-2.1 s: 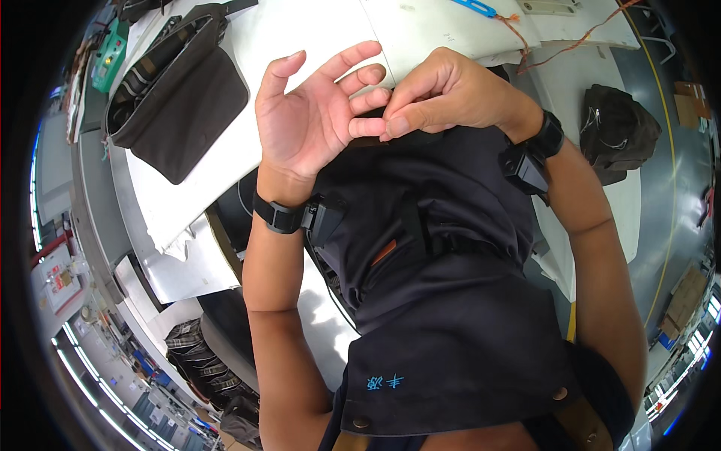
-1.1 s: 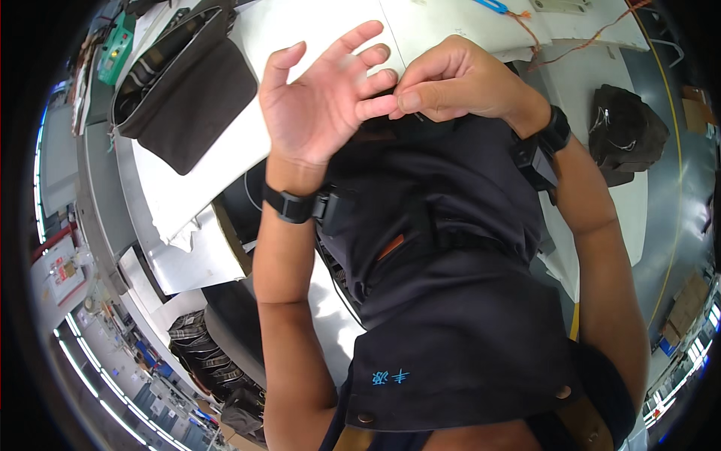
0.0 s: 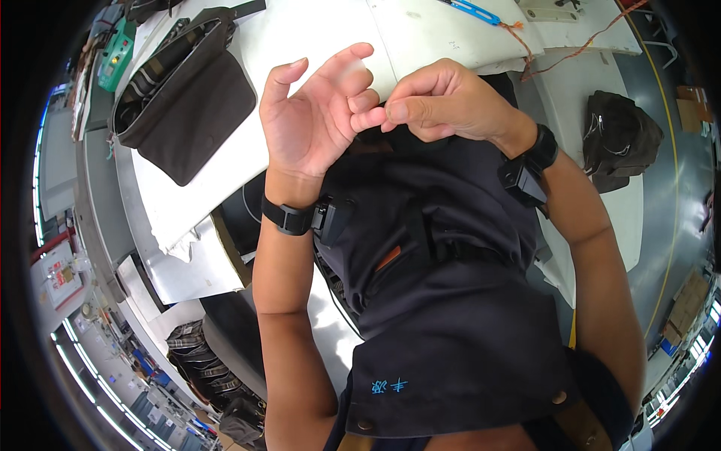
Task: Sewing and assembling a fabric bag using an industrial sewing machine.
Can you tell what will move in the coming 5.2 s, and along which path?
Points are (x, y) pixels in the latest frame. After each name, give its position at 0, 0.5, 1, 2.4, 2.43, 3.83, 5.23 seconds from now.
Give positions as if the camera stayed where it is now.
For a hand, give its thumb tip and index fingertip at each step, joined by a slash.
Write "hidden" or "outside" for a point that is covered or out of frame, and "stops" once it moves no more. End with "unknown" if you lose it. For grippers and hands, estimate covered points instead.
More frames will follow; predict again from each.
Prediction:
left hand: (287, 61)/(369, 47) (279, 63)/(364, 46) (355, 103)/(370, 68) (377, 97)/(375, 92) (377, 98)/(375, 92) (374, 76)/(377, 82) (382, 85)/(387, 82)
right hand: (396, 111)/(383, 125) (393, 106)/(379, 122) (396, 74)/(395, 112) (386, 92)/(381, 94) (386, 93)/(381, 95) (385, 70)/(403, 94) (398, 79)/(410, 98)

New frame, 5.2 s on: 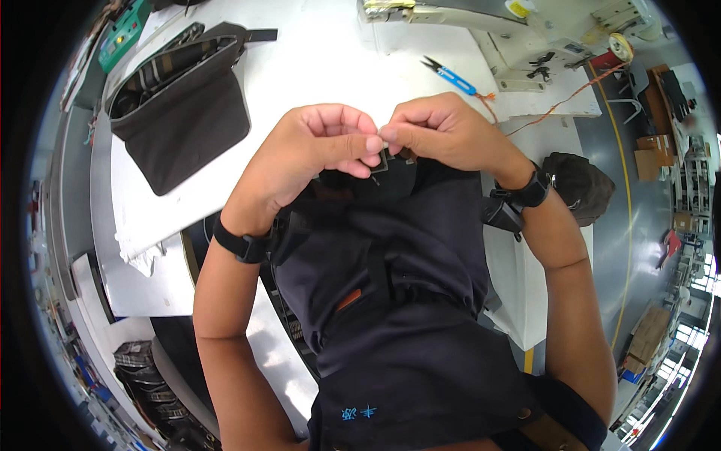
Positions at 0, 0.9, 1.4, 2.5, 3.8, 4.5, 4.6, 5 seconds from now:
thin dark sewing thread: (381, 122) (388, 80) (374, 67) (379, 85) (371, 85) (397, 79) (396, 79) (384, 82)
left hand: (373, 140)/(376, 137) (383, 101)/(381, 108) (354, 76)/(375, 91) (350, 89)/(373, 91) (364, 90)/(365, 85) (394, 95)/(414, 87) (396, 98)/(413, 91) (379, 98)/(399, 92)
right hand: (386, 137)/(391, 154) (390, 100)/(393, 126) (386, 80)/(378, 107) (405, 82)/(429, 132) (394, 96)/(442, 189) (420, 84)/(477, 186) (416, 86)/(466, 181) (399, 103)/(417, 167)

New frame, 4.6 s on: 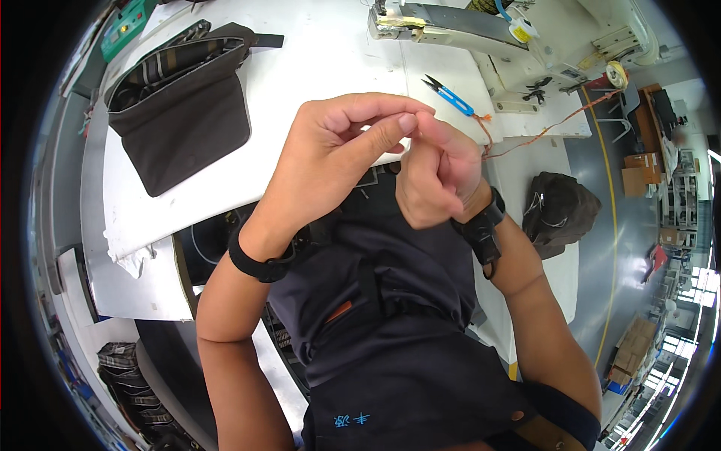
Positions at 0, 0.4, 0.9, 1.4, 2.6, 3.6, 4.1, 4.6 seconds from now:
thin dark sewing thread: (408, 99) (395, 101) (401, 117) (389, 121) (393, 127) (394, 123) (394, 123) (395, 118)
left hand: (407, 117)/(422, 111) (391, 117)/(408, 112) (375, 137)/(375, 128) (377, 139)/(374, 136) (367, 152)/(376, 159) (349, 136)/(366, 146) (350, 128)/(359, 134) (351, 127)/(350, 120)
right hand: (425, 107)/(467, 201) (408, 122)/(420, 185) (389, 133)/(400, 169) (385, 138)/(384, 163) (378, 150)/(393, 175) (381, 152)/(399, 174) (378, 153)/(402, 175) (381, 153)/(394, 165)

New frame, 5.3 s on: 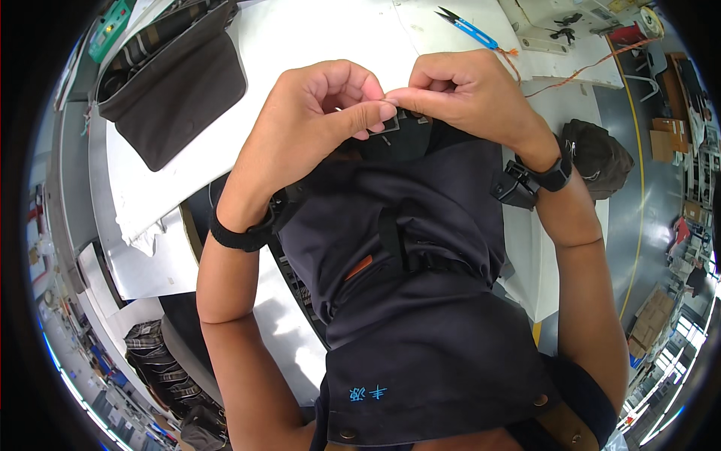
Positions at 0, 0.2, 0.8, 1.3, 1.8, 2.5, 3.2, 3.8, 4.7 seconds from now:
left hand: (390, 105)/(380, 104) (395, 100)/(385, 97) (396, 102)/(389, 96) (387, 96)/(380, 86) (388, 100)/(388, 99) (383, 85)/(386, 85) (358, 79)/(375, 84) (384, 104)/(381, 95) (363, 101)/(375, 97)
right hand: (395, 100)/(420, 103) (396, 94)/(422, 100) (394, 94)/(412, 109) (389, 85)/(404, 113) (393, 94)/(414, 115) (395, 78)/(395, 102) (386, 89)/(404, 110) (397, 96)/(426, 102) (389, 107)/(416, 117)

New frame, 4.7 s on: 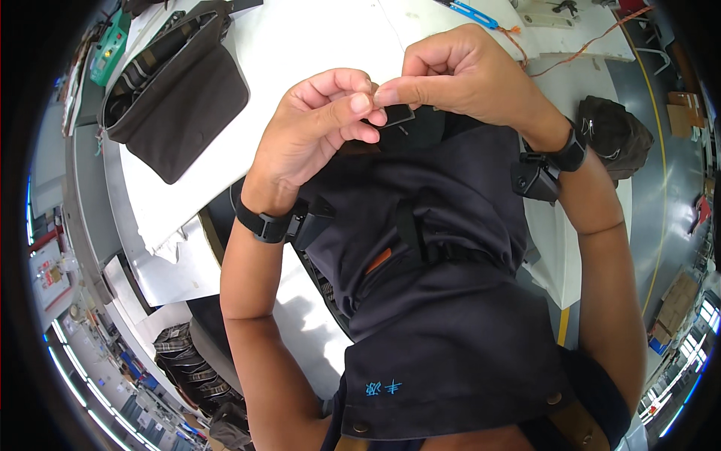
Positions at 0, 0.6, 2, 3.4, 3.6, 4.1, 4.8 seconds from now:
thin dark sewing thread: (392, 62) (399, 65) (378, 63) (396, 51) (416, 62) (389, 79) (399, 57)
left hand: (357, 97)/(370, 91) (395, 107)/(389, 106) (370, 85)/(380, 77) (346, 59)/(369, 74) (379, 56)/(398, 74) (362, 67)/(399, 67) (390, 76)/(413, 68)
right hand: (385, 100)/(415, 107) (400, 101)/(433, 95) (388, 72)/(406, 97) (450, 19)/(457, 75) (456, 42)/(467, 91) (404, 92)/(388, 95) (462, 47)/(460, 111)

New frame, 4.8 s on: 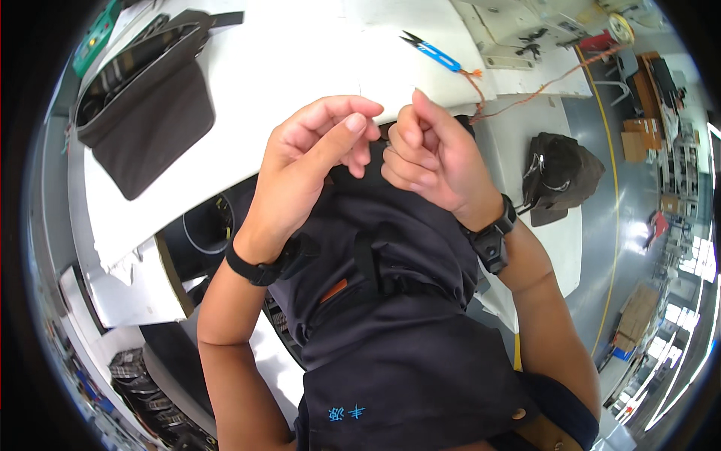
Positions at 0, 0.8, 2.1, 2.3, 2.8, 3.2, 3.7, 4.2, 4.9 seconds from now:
thin dark sewing thread: (366, 99) (415, 106) (325, 69) (330, 90) (314, 115) (313, 110) (326, 61) (340, 90) (360, 143)
left hand: (356, 117)/(377, 110) (413, 116)/(427, 106) (309, 70)/(345, 74) (320, 83)/(343, 86) (258, 89)/(253, 114) (284, 86)/(298, 99) (315, 113)/(337, 106) (350, 174)/(371, 147) (337, 153)/(340, 139)
right hand: (426, 92)/(419, 154) (434, 105)/(499, 211) (432, 250)/(406, 221) unknown

